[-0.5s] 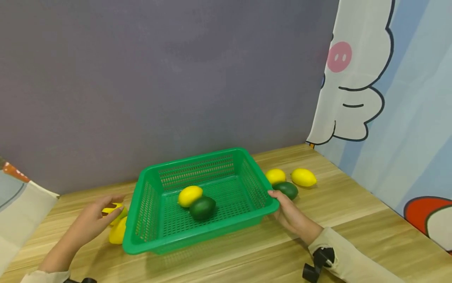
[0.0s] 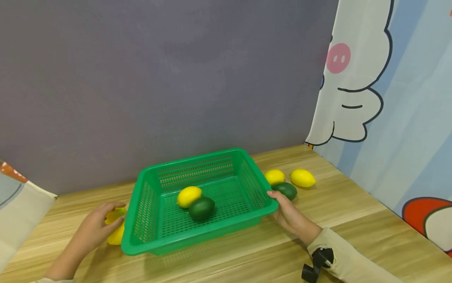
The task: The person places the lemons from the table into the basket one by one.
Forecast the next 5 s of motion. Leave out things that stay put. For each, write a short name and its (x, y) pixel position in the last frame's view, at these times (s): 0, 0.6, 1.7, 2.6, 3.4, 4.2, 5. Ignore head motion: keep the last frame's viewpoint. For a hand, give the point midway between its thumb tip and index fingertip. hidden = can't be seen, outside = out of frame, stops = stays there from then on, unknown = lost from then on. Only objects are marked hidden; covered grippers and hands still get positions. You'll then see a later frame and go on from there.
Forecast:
yellow lemon: (117, 233) (117, 233) hidden (118, 219) (116, 211) (117, 197) (134, 183)

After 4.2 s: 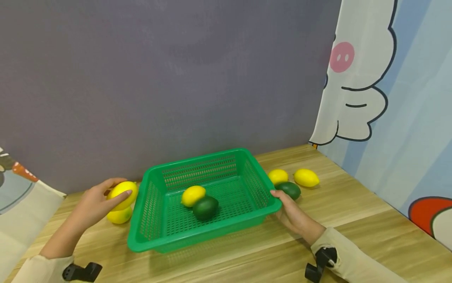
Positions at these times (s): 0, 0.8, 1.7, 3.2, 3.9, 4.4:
yellow lemon: (123, 195) (139, 182) (146, 178) (166, 169) (181, 170) (191, 171)
left hand: (128, 187) (145, 175) (152, 171) (173, 162) (189, 165) (199, 166)

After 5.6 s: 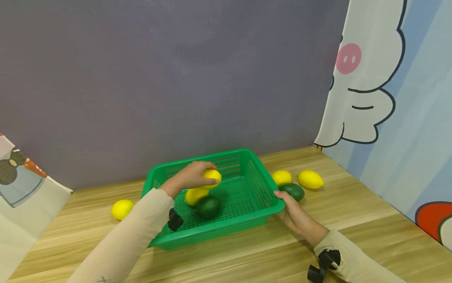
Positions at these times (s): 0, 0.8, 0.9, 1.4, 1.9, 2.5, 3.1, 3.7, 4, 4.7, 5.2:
yellow lemon: (210, 178) (219, 185) (220, 186) (223, 191) (224, 194) (217, 190) stops
left hand: (219, 177) (228, 185) (228, 186) (231, 192) (232, 195) (230, 188) (212, 172) (180, 165) (165, 166) (141, 178) (136, 196)

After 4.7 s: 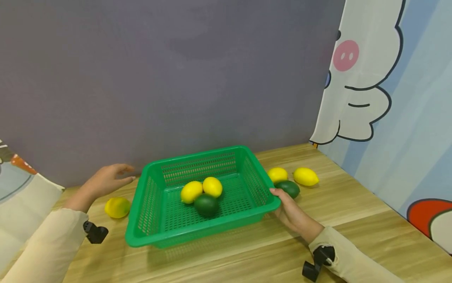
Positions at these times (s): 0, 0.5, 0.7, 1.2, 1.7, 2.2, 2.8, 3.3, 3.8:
yellow lemon: (117, 208) (117, 208) (117, 208) (119, 209) (120, 210) (119, 209) (116, 193) (121, 182) (132, 172)
left hand: (135, 175) (130, 194) (130, 199) (129, 204) (129, 204) (128, 202) (127, 187) (134, 175) (149, 165)

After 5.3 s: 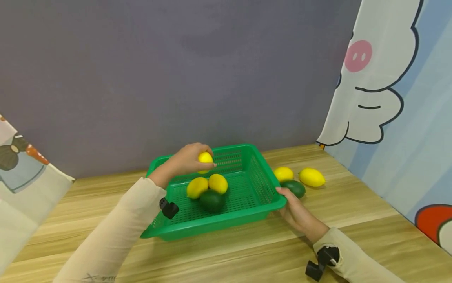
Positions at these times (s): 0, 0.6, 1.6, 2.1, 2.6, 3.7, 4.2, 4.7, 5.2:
yellow lemon: (204, 162) (223, 172) (241, 193) (239, 197) (238, 198) (234, 195) stops
left hand: (216, 163) (234, 175) (251, 200) (250, 205) (249, 206) (241, 187) (221, 173) (196, 170) (177, 169)

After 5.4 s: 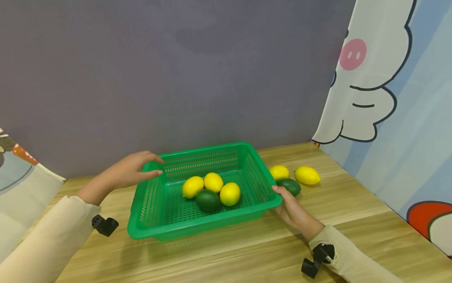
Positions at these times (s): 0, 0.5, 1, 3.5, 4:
left hand: (163, 170) (146, 171) (137, 179) unknown
right hand: (270, 189) (271, 189) (271, 189) (285, 170) (298, 162)

